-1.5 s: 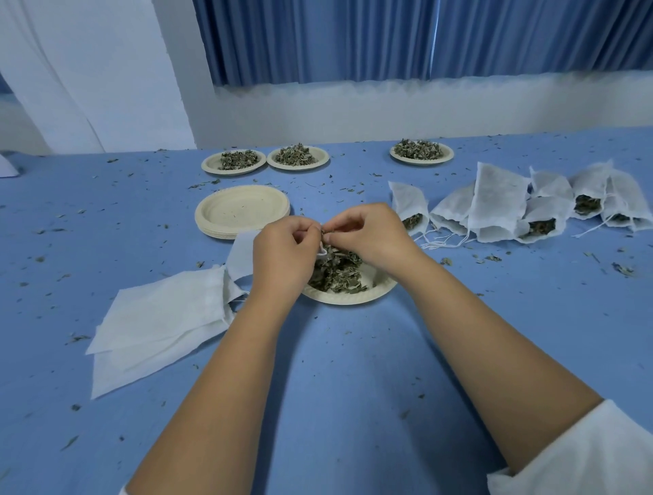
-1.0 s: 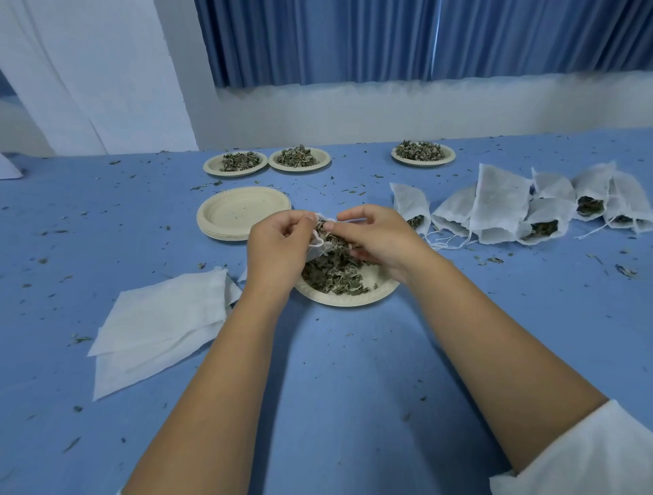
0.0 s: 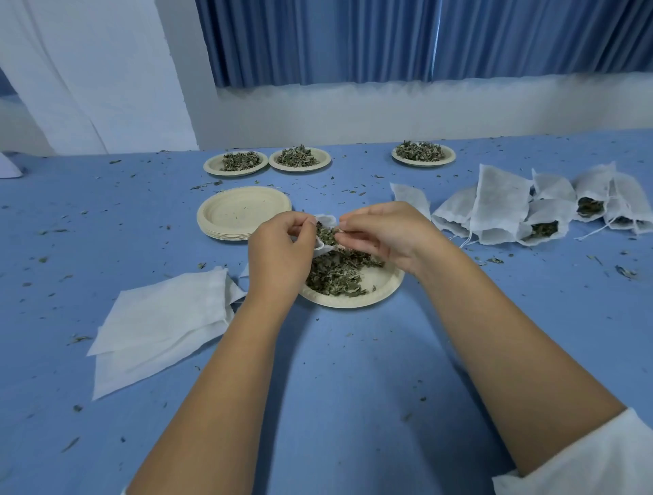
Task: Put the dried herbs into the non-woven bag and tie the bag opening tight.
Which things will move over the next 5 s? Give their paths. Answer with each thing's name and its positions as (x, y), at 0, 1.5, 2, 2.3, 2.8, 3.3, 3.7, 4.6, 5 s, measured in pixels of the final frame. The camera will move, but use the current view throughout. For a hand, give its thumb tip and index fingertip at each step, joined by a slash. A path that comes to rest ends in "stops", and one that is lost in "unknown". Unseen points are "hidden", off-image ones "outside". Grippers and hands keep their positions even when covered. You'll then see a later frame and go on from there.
white non-woven drawstring bag: (322, 235) (317, 233) (309, 231) (308, 230) (306, 227) (243, 263) (246, 258) (244, 262) (314, 261)
pile of dried herbs: (337, 274) (337, 274) (322, 270) (327, 270) (332, 250) (335, 238) (333, 248) (333, 282) (333, 282)
left hand: (310, 217)/(320, 220) (303, 214)/(312, 216) (288, 212)/(298, 215) (288, 211)/(298, 214) (284, 211)/(295, 213) (311, 220)/(323, 223) (317, 227)/(329, 235) (321, 219)/(332, 227) (313, 241)/(311, 237)
right hand: (339, 229)/(340, 225) (325, 228)/(326, 236) (317, 284)/(310, 265) (319, 288)/(318, 248) (327, 255)/(333, 245) (331, 245)/(327, 238) (328, 246)/(321, 237) (329, 244)/(325, 243) (317, 239)/(319, 253)

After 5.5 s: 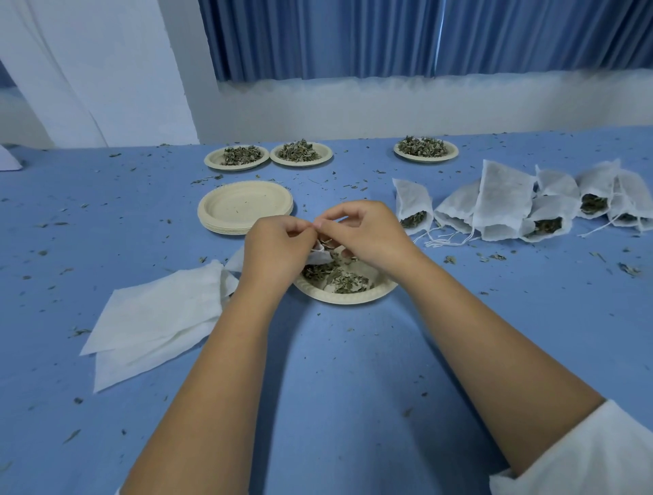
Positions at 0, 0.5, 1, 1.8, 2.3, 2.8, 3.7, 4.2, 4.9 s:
white non-woven drawstring bag: (316, 255) (316, 253) (314, 232) (327, 244) (328, 239) (315, 231) stops
pile of dried herbs: (336, 277) (336, 277) (336, 277) (336, 277) (336, 277) (336, 277) (331, 281) (334, 280) (324, 283)
left hand: (311, 229)/(324, 239) (309, 226)/(319, 228) (297, 215)/(304, 216) (319, 223)/(325, 226) (320, 223)/(326, 227) (296, 213)/(304, 214) (288, 213)/(295, 212) stops
right hand: (316, 223)/(315, 224) (320, 242)/(323, 242) (329, 220)/(332, 225) (322, 236)/(325, 243) (324, 246)/(326, 244) (323, 222)/(325, 233) (336, 258)/(309, 269) (355, 255)/(324, 256) (316, 299)/(296, 283)

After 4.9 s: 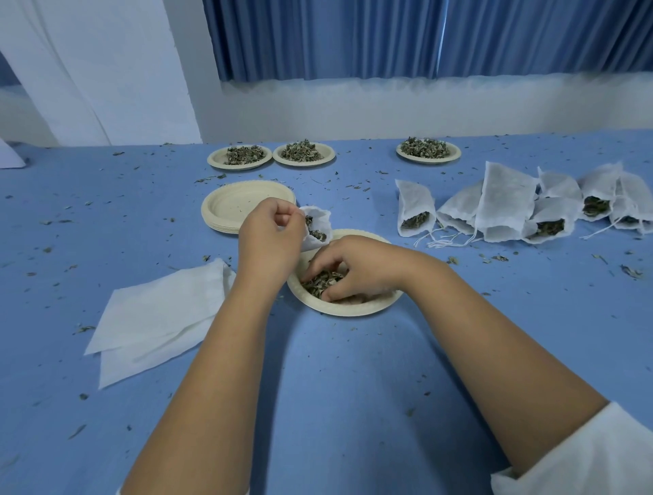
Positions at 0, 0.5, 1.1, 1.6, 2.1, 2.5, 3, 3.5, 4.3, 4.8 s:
white non-woven drawstring bag: (315, 228) (312, 226) (318, 228) (249, 252) (244, 250) (327, 229) (334, 238) (335, 236) (315, 222) (308, 222)
pile of dried herbs: (326, 283) (331, 268) (340, 225) (334, 237) hidden hidden hidden hidden hidden hidden
left hand: (293, 214)/(302, 212) (290, 212)/(298, 211) (306, 217)/(315, 217) (320, 225)/(325, 227) (313, 223)/(321, 223) (318, 224)/(325, 224) (325, 224)/(332, 226) (325, 222)/(331, 224) (290, 209)/(298, 208) (281, 207)/(289, 206)
right hand: (319, 298)/(299, 282) (320, 281)/(312, 275) (328, 235)/(321, 228) (337, 237)/(322, 231) (333, 231)/(311, 238) (325, 228)/(335, 217) (331, 236)/(329, 243) (331, 239)/(331, 242) (326, 304)/(296, 274) (323, 284)/(316, 283)

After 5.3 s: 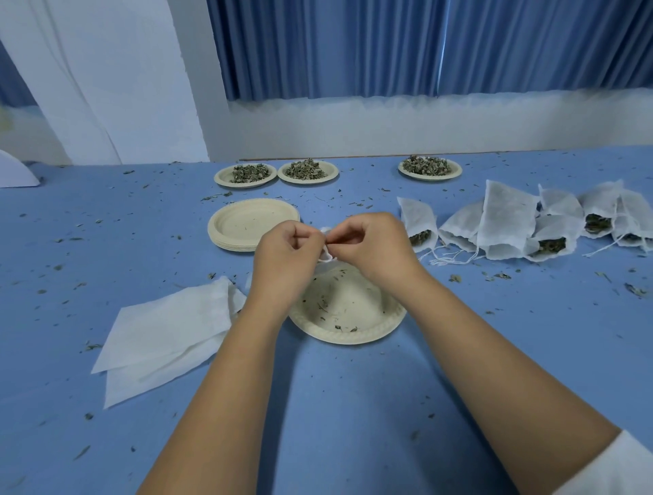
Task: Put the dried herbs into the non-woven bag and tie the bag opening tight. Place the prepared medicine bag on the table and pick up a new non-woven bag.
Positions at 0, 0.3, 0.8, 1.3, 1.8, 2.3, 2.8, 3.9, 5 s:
white non-woven drawstring bag: (324, 255) (323, 251) (318, 242) (317, 243) (327, 250) (348, 252) (387, 230) (452, 209) (452, 209)
beige paper plate: (347, 300) (347, 300) (347, 300) (347, 300) (347, 300) (347, 300) (347, 300) (344, 279) (267, 205)
left hand: (315, 239)/(323, 239) (308, 230)/(315, 233) (295, 229)/(304, 229) (294, 230)/(303, 231) (312, 230)/(320, 234) (335, 236)/(343, 237) (387, 217)/(393, 222) (295, 253)/(299, 254) (263, 205)/(269, 207)
right hand: (330, 248)/(325, 244) (336, 239)/(329, 230) (350, 330)/(328, 318) (340, 296)/(335, 301) (329, 248)/(330, 233) (341, 251)/(345, 259) (383, 211)/(379, 224) (401, 230)/(423, 244) (312, 178)/(318, 195)

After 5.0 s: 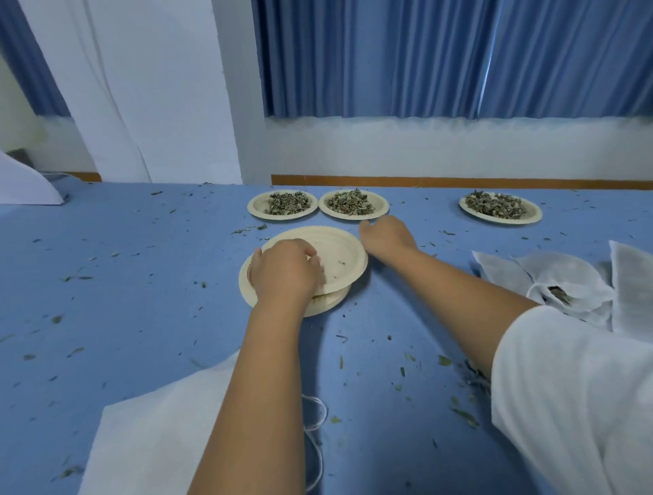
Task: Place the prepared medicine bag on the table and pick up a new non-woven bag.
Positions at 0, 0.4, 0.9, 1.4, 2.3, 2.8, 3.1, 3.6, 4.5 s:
white non-woven drawstring bag: (163, 434) (163, 434) (163, 434) (163, 434) (195, 420) (331, 342) (332, 337) (342, 337) (268, 367)
beige paper plate: (318, 260) (303, 272) (300, 280) stops
beige paper plate: (353, 205) (353, 206) (362, 223) (424, 312) (440, 448) stops
pile of dried herbs: (349, 202) (347, 202) (353, 219) (402, 301) (404, 400) (404, 400) (397, 392) (421, 367) (410, 370)
left hand: (309, 253)/(315, 255) (294, 276)/(303, 266) (289, 255)/(305, 251) (258, 336)/(258, 333) (331, 327)/(314, 352) (310, 316)/(327, 320) (311, 312)/(321, 311) (329, 324)/(340, 328) (369, 336)/(388, 343)
right hand: (366, 218)/(371, 238) (357, 229)/(361, 220) (368, 238)/(368, 232) (415, 337)/(411, 328) (413, 351)/(411, 360) (381, 337)/(388, 352) (375, 385)/(376, 336) (401, 334)/(405, 315) (390, 354)/(365, 347)

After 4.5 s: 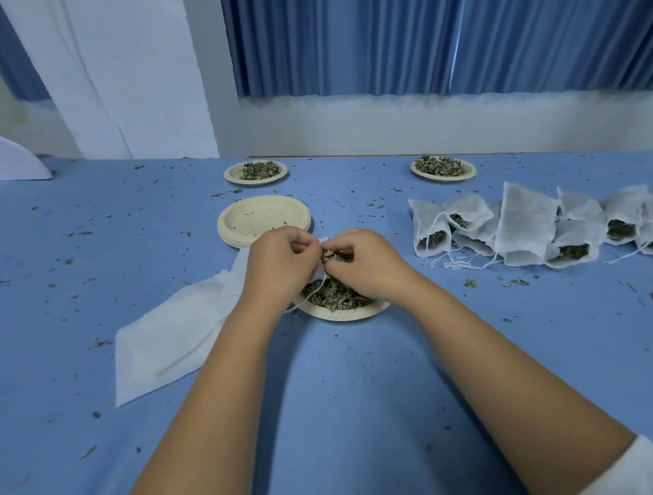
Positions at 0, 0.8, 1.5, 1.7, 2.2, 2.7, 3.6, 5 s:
white non-woven drawstring bag: (239, 270) (239, 264) (245, 262) (241, 271) (242, 261) (242, 261) (307, 258) (295, 251)
pile of dried herbs: (333, 257) (325, 249) (336, 291) stops
left hand: (312, 247)/(324, 249) (310, 233)/(317, 237) (325, 243)/(331, 246) (311, 237)/(318, 238) (291, 230)/(297, 233) (284, 233)/(287, 234) (294, 233)/(300, 238) (271, 227)/(277, 228)
right hand: (328, 260)/(310, 257) (327, 245)/(327, 235) (328, 258)/(333, 257) (321, 244)/(327, 252) (323, 259)/(327, 254) (312, 261)/(308, 264) (311, 250)/(320, 251) (318, 276)/(319, 254)

